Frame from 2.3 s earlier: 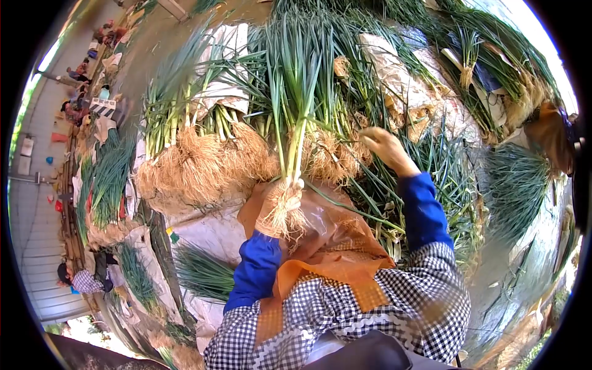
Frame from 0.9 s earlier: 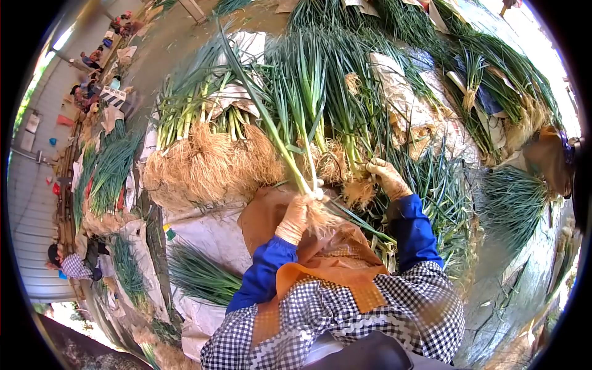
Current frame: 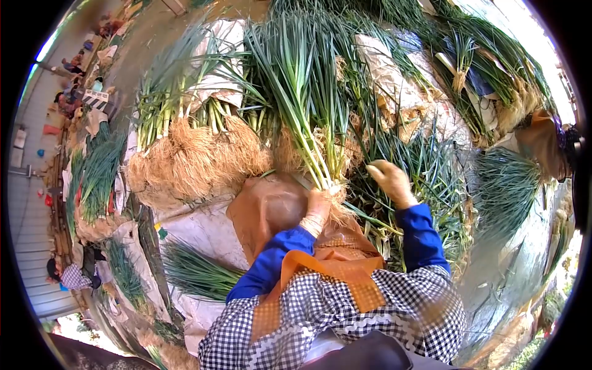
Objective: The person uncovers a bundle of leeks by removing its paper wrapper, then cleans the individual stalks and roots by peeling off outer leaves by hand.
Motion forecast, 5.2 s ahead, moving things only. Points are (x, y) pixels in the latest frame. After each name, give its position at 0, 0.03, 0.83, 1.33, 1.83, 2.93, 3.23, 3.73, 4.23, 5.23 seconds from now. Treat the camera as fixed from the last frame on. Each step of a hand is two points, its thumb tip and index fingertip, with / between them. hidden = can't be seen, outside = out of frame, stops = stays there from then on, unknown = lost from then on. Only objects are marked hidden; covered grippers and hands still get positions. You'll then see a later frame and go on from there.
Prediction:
bunch of leeks with roots: (303, 134) (304, 133) (306, 125) (300, 139) (302, 139) (303, 139) (305, 141) (308, 142) (305, 137) (287, 132)
left hand: (337, 186)/(337, 184) (338, 187)/(337, 184) (317, 188)/(324, 180) (337, 204)/(336, 200) (330, 199)/(335, 198) (330, 200)/(334, 193) (334, 205)/(334, 199) (337, 206)/(339, 203) (328, 208)/(337, 201) (287, 198)/(299, 193)
right hand: (371, 169)/(374, 164) (361, 167)/(365, 164) (332, 168)/(326, 157) (337, 180)/(330, 180) (380, 189)/(380, 202) (398, 192)/(403, 190) (324, 169)/(332, 165) (353, 188)/(356, 193) (342, 157)/(327, 161) (367, 185)/(368, 183)

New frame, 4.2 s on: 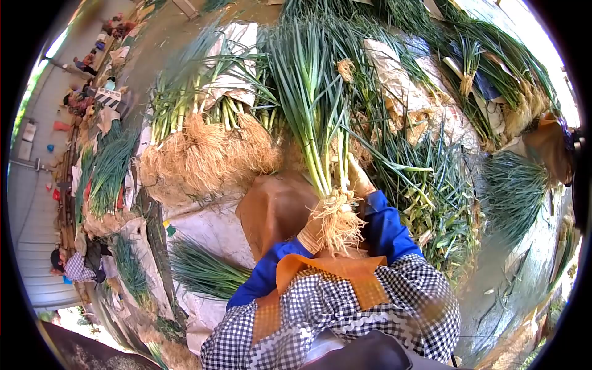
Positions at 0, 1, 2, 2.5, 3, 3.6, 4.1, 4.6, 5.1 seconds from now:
bunch of leeks with roots: (314, 134) (297, 127) (298, 131) (311, 137) (313, 140) (315, 144) (313, 140) (308, 139) (296, 130)
left hand: (336, 203)/(345, 197) (296, 190)/(308, 186) (319, 186)/(330, 178) (337, 196)/(346, 191) (334, 197)/(341, 195) (337, 209)/(341, 202) (331, 192)/(338, 188) (329, 197)/(335, 194) (300, 187)/(314, 183)
right hand: (351, 156)/(335, 160) (375, 186)/(376, 185) (384, 166)/(375, 172) (383, 188)/(382, 194) (407, 195)/(409, 196) (341, 149)/(341, 151) (420, 182)/(418, 190) (337, 164)/(341, 162) (414, 184)/(420, 190)

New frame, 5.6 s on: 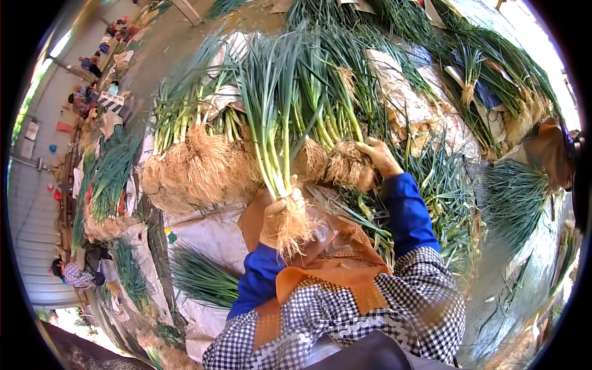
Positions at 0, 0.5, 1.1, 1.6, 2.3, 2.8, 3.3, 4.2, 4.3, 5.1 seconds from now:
bunch of leeks with roots: (271, 139) (319, 150) (319, 151) (316, 152) (299, 148) (292, 145) (316, 153) (315, 150) (316, 151) (310, 150)
left hand: (287, 204)/(298, 184) (345, 212)/(349, 205) (347, 213)/(346, 207) (341, 211)/(346, 206) (316, 205)/(322, 199) (308, 205)/(319, 187) (342, 215)/(348, 208) (332, 209)/(337, 203) (334, 207)/(340, 204) (326, 204)/(330, 198)
right hand: (357, 145)/(356, 149) (375, 181)/(375, 181) (359, 159)/(359, 164) (420, 184)/(425, 187) (354, 219)/(359, 219) (329, 158)/(341, 159) (342, 166)/(339, 163) (352, 179)/(358, 184) (367, 185)/(373, 194) (386, 196)/(387, 208)

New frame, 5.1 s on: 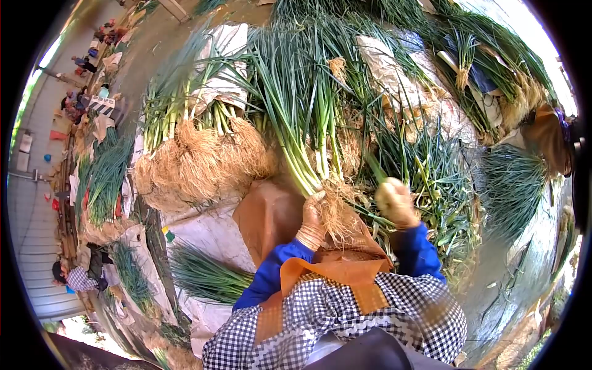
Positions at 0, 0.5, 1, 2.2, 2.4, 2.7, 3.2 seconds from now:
left hand: (321, 194)/(325, 188) (320, 198)/(324, 190) (331, 197)/(331, 191) (327, 199)/(330, 194) (331, 197)/(334, 192) (321, 196)/(328, 186) (311, 207)/(319, 193)
right hand: (383, 184)/(384, 195) (329, 153)/(325, 149) (358, 164)/(361, 165) (333, 173)/(333, 173) (336, 172)/(338, 173) (350, 163)/(346, 165) (348, 164)/(345, 166)

